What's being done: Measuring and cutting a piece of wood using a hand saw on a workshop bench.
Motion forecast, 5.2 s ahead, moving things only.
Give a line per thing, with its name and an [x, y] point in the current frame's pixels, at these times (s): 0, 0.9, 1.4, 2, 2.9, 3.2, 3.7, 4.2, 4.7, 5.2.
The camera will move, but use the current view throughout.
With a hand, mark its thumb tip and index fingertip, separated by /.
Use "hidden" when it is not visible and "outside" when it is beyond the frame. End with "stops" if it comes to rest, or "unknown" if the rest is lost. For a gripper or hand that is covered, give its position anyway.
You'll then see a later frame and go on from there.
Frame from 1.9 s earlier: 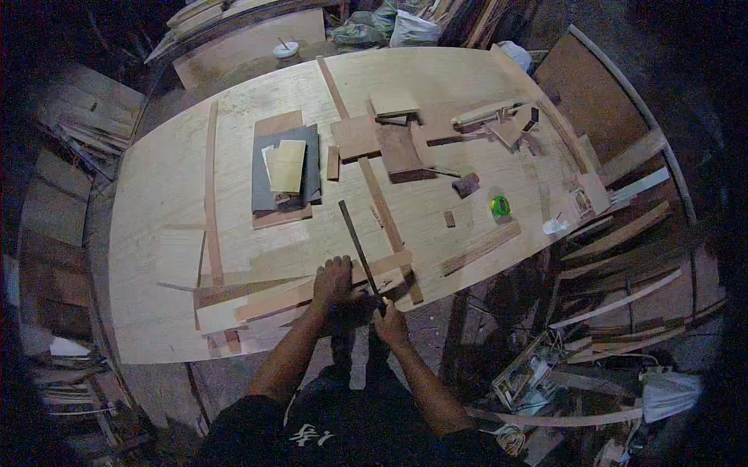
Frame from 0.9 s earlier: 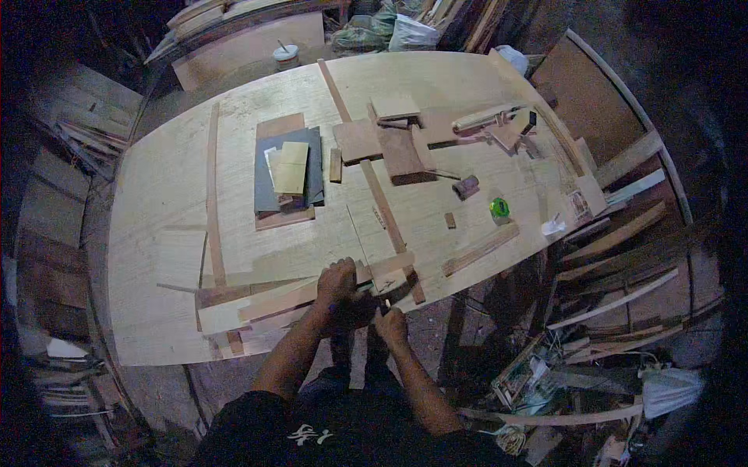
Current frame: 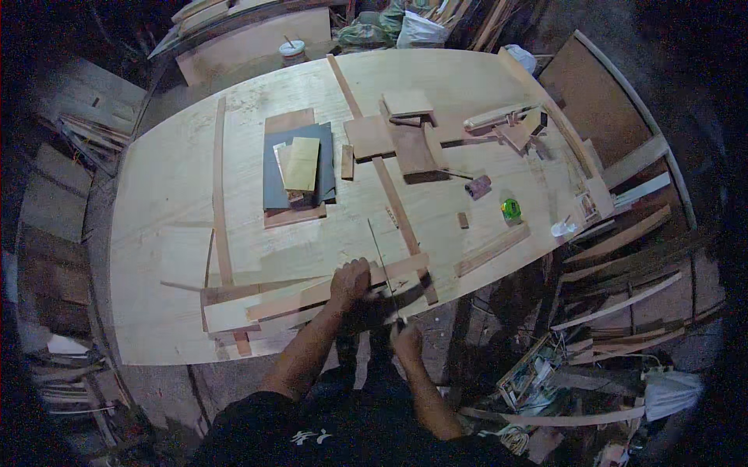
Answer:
hand saw with orange handle: [389, 290] [393, 305] [395, 297] [390, 282] [386, 276] [394, 293] [431, 308] [420, 291] [393, 286] [386, 279]
right hand: [394, 325]/[403, 330] [395, 341]/[405, 339] [400, 336]/[411, 335] [401, 318]/[412, 321] [399, 315]/[402, 314] [403, 319]/[403, 318] [439, 338]/[436, 345] [433, 329]/[435, 324] [405, 318]/[409, 314] [400, 313]/[403, 315]

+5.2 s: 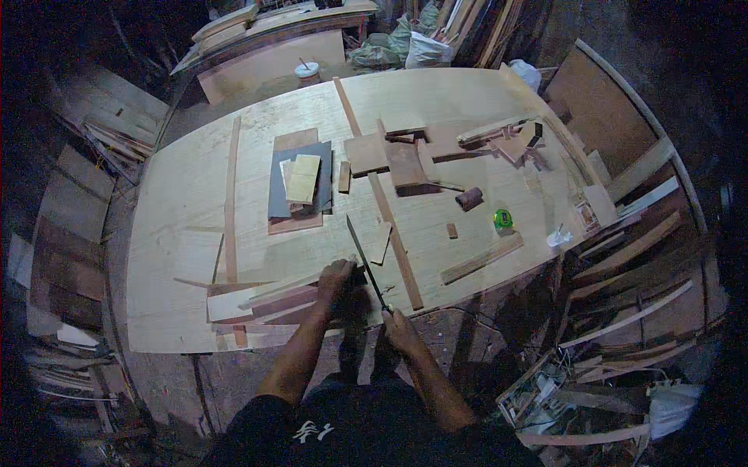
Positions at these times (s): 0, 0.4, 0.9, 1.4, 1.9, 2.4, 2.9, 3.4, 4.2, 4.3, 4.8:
hand saw with orange handle: [374, 284] [374, 280] [377, 278] [370, 271] [372, 273] [373, 274] [374, 273] [376, 274] [388, 268] [384, 269] [372, 270]
right hand: [385, 315]/[390, 319] [385, 309]/[391, 314] [386, 311]/[388, 313] [380, 298]/[387, 309] [381, 300]/[388, 308] [381, 300]/[387, 310] [382, 304]/[389, 313] [385, 303]/[388, 311] [390, 307]/[397, 301] [386, 306]/[391, 302] [379, 307]/[385, 298]

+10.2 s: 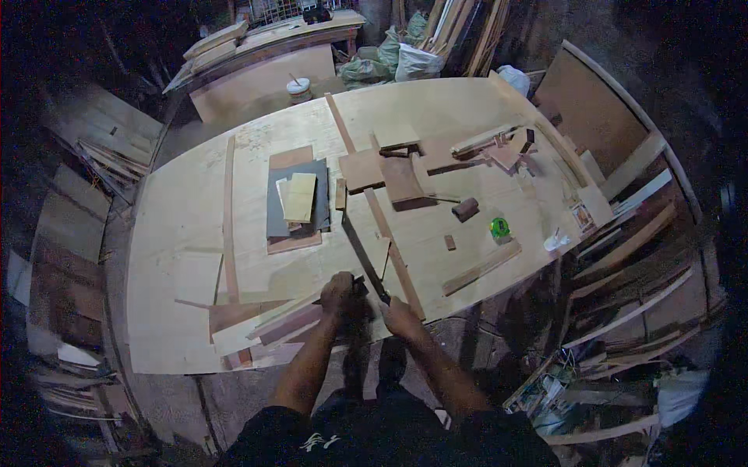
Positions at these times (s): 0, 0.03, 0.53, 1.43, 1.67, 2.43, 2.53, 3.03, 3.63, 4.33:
hand saw with orange handle: [373, 277] [374, 277] [374, 283] [414, 308] [406, 319] [407, 294] [402, 292] [375, 283] [374, 291] [371, 290]
right hand: [380, 308]/[390, 311] [381, 306]/[390, 309] [382, 314]/[390, 311] [415, 343]/[425, 336] [415, 357]/[422, 351] [423, 326]/[430, 321] [417, 323]/[423, 316] [386, 314]/[396, 310] [385, 316]/[400, 324] [385, 323]/[395, 326]

